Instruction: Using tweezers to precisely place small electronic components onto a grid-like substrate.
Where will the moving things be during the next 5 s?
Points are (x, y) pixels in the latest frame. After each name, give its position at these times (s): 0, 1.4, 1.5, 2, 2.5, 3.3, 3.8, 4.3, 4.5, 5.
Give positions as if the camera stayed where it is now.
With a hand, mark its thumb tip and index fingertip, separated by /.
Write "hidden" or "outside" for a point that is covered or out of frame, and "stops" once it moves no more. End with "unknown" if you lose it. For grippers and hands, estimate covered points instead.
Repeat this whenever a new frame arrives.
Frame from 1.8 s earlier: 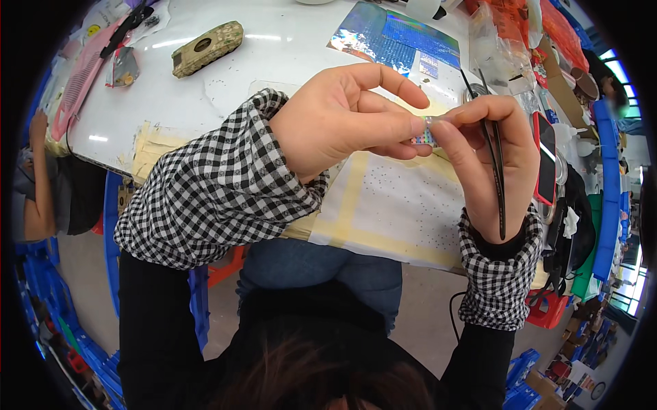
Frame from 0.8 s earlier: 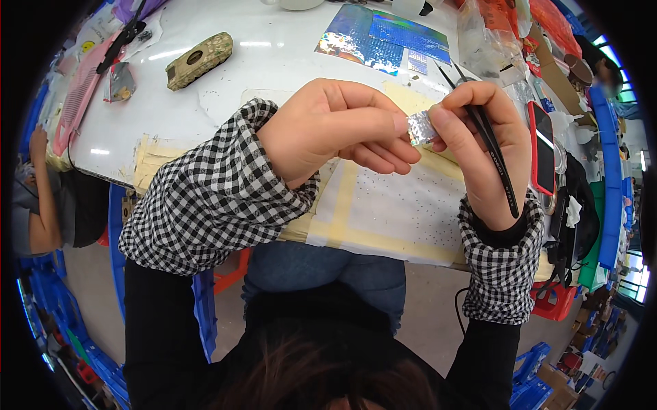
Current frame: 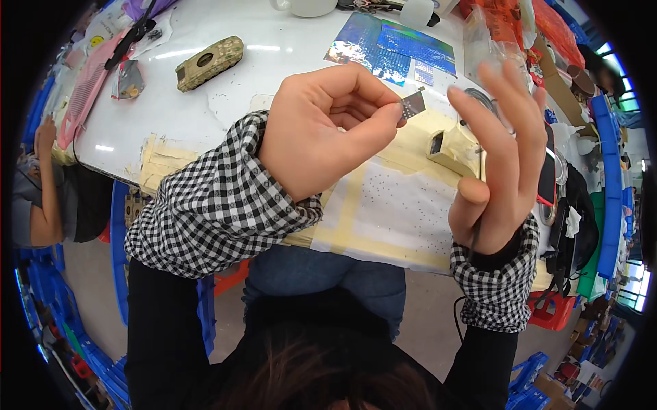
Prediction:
small holographic dotted sheet: (413, 105) (424, 139) (424, 140) (412, 138) (408, 140) (405, 145) (405, 133) (409, 132) stops
black tweezers: (476, 225) (469, 198) (470, 197) (442, 208) (433, 209) (453, 204) (449, 200) (459, 184) (460, 192) (478, 188)
left hand: (393, 115)/(394, 111) (405, 159)/(407, 148) (407, 157)/(409, 148) (402, 133)/(403, 140) (396, 139)/(394, 143) (396, 135)/(394, 147) (398, 146)/(391, 142) (391, 147)/(391, 142) (390, 146)/(387, 141) (389, 139)/(387, 133)
right hand: (468, 200)/(467, 93) (421, 154)/(442, 160) (424, 152)/(443, 157) (419, 156)/(427, 136) (423, 159)/(421, 140) (419, 151)/(427, 150) (416, 147)/(423, 132) (422, 154)/(429, 146) (425, 155)/(431, 146) (437, 150)/(446, 142)

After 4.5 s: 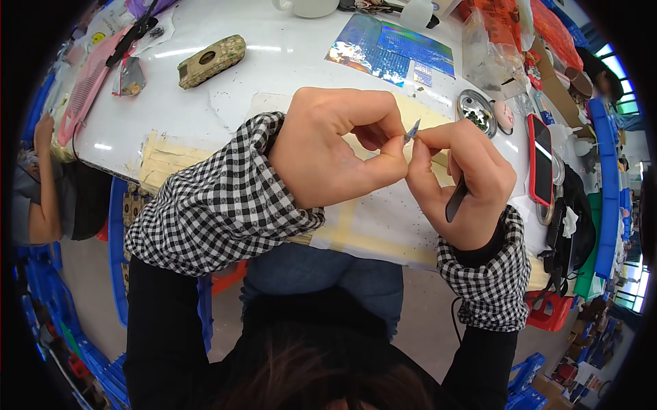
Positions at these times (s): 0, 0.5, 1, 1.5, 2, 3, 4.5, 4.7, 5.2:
small holographic dotted sheet: (412, 131) (413, 128) (412, 128) (397, 107) (381, 70) (363, 39) (403, 132) (399, 130) (400, 126)
black tweezers: (459, 190) (477, 186) (461, 186) (469, 186) (447, 212) (338, 247) (525, 188) (497, 192) (469, 167)
left hand: (391, 144)/(388, 139) (390, 137)/(388, 132) (398, 132)/(397, 120) (383, 87)/(386, 99) (369, 60)/(372, 72) (342, 31)/(349, 37) (394, 136)/(394, 144) (392, 130)/(392, 140) (390, 126)/(393, 137)
right hand: (425, 153)/(431, 145) (436, 149)/(445, 140) (427, 147)/(437, 142) (435, 144)/(444, 138) (408, 167)/(408, 159) (351, 226)/(306, 194) (608, 219)/(490, 134) (595, 233)/(482, 162) (436, 168)/(447, 139)

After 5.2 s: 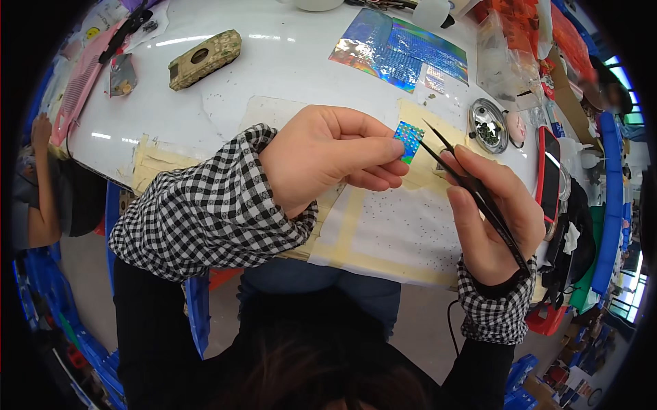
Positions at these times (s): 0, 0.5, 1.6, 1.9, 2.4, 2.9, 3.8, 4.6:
black tweezers: (480, 195) (472, 212) (469, 215) (470, 214) (478, 211) (466, 222) (474, 214) (480, 210)
right hand: (445, 192)/(460, 163) (429, 198)/(449, 154) (428, 188)/(439, 156) (430, 186)/(440, 155) (433, 193)/(450, 161) (430, 191)/(435, 168) (435, 188)/(437, 161) (442, 185)/(441, 161)

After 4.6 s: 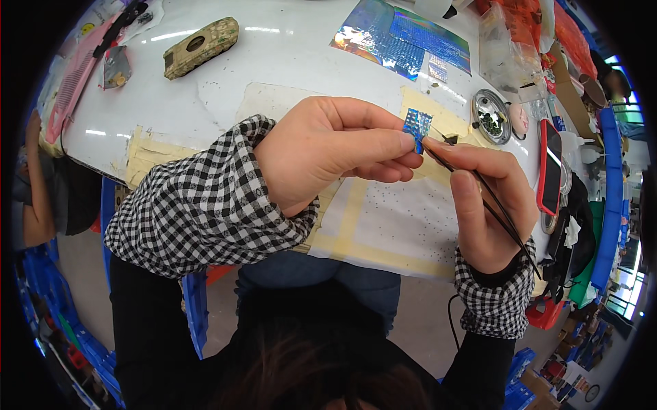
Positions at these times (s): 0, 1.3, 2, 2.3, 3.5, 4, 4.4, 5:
small holographic dotted sheet: (417, 127) (419, 125) (418, 125) (394, 87) (409, 108) (411, 121) stops
black tweezers: (488, 200) (440, 237) (447, 238) (442, 262) (488, 235) (468, 207) (466, 209) (473, 211)
left hand: (404, 134)/(415, 139) (400, 127)/(413, 134) (397, 124)/(411, 133) (378, 89)/(391, 99) (400, 117)/(404, 121) (398, 129)/(404, 141) stops
right hand: (449, 173)/(448, 149) (416, 185)/(420, 156) (418, 189)/(423, 159) (412, 229)/(415, 196) (448, 225)/(455, 190) (430, 194)/(439, 159) (430, 190)/(437, 163) (434, 188)/(441, 165)

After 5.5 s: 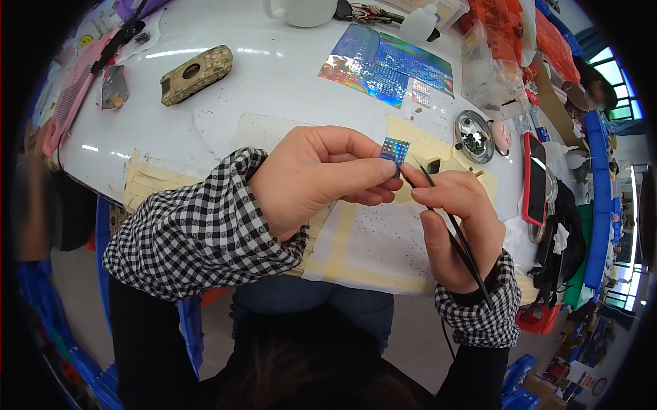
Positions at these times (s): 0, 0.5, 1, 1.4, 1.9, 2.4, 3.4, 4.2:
small holographic dotted sheet: (394, 153) (394, 154) (397, 151) (398, 153) (398, 155) (385, 130) (389, 128) (396, 150)
black tweezers: (454, 232) (454, 233) (427, 244) (424, 259) (428, 258) (433, 291) (437, 276) (447, 232)

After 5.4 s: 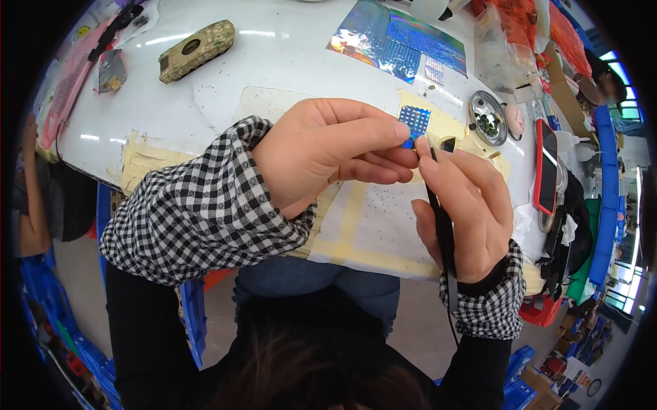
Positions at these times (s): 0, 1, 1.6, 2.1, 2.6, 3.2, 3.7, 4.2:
black tweezers: (443, 225) (434, 234) (444, 244) (445, 243) (450, 244) (455, 245) stops
right hand: (418, 194)/(427, 160) (404, 201)/(412, 162) (406, 213)/(413, 166) (406, 211)/(415, 166) unknown

